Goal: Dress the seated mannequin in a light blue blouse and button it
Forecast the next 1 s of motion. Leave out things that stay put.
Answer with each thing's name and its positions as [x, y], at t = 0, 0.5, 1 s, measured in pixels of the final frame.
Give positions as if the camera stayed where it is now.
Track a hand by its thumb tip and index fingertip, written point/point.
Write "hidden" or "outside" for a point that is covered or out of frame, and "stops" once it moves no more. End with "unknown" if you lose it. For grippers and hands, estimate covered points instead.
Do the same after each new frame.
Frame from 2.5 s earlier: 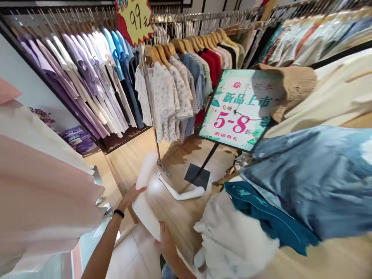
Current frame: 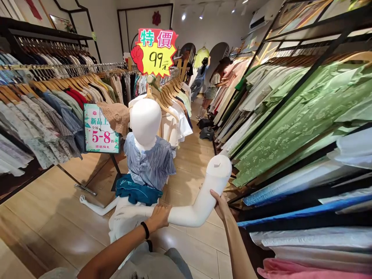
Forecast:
white mannequin arm: [195, 216] [210, 195] [208, 193]
left hand: [167, 224]/[171, 210] [184, 201]/[184, 193] [187, 196]/[181, 186]
right hand: [210, 189]/[207, 185] [219, 174]/[214, 172] [213, 173]/[208, 171]

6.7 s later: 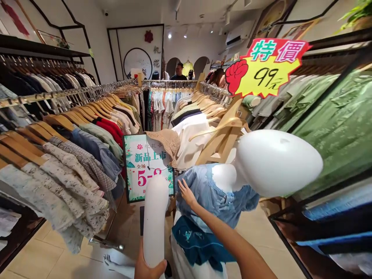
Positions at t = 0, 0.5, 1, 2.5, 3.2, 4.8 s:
white mannequin arm: [153, 248] [166, 234] hidden [175, 232] [176, 228] hidden
left hand: [160, 259]/[149, 236] [173, 240]/[157, 224] unknown
right hand: [182, 195]/[175, 193] [189, 170]/[185, 171] [227, 181]/[208, 173] [200, 170]/[204, 170] [213, 180]/[196, 167] [211, 177]/[200, 168]

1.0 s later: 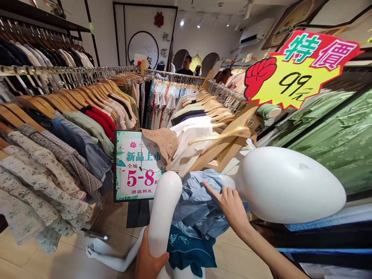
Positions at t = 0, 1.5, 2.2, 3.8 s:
right hand: [224, 195]/[204, 182] [195, 177]/[200, 177] [207, 189]/[192, 173] [206, 185]/[195, 174]

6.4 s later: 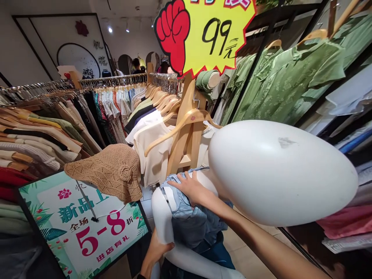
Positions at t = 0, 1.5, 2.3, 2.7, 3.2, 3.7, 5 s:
white mannequin arm: [170, 250] [166, 241] [170, 247] [164, 250] [162, 246] [163, 249] [169, 247]
left hand: [172, 242]/[168, 225] [166, 207]/[156, 187] [173, 214]/[159, 186] stops
right hand: [197, 207]/[168, 182] [195, 204]/[168, 182] [163, 182]/[170, 179] [161, 185]/[161, 185] [161, 184]/[161, 186] [182, 212]/[162, 183] [180, 211]/[161, 184]

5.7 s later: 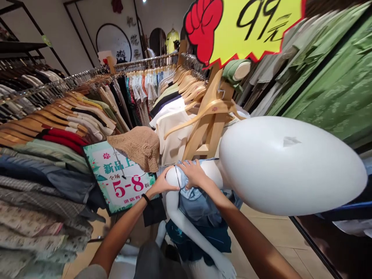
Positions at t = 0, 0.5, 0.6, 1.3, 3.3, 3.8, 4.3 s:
light blue blouse: [201, 201] [202, 206] [205, 199] [205, 199] [203, 195] [199, 194] [196, 193]
left hand: [180, 191]/[174, 167] [179, 190]/[175, 165] [179, 189]/[176, 166] [182, 189]/[178, 167] [177, 165]/[178, 168] [168, 169]/[175, 169] [168, 181]/[172, 183]
right hand: [188, 188]/[177, 165] [185, 184]/[177, 167] [188, 199]/[182, 193] [181, 228]/[180, 209] unknown

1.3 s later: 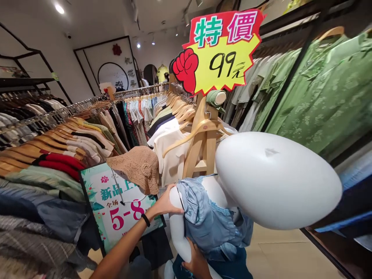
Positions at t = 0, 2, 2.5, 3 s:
light blue blouse: [210, 221] [208, 218] [204, 216] [200, 215]
left hand: [185, 212]/[178, 186] [177, 184]/[178, 187] [168, 189]/[175, 189] [169, 204]/[174, 206]

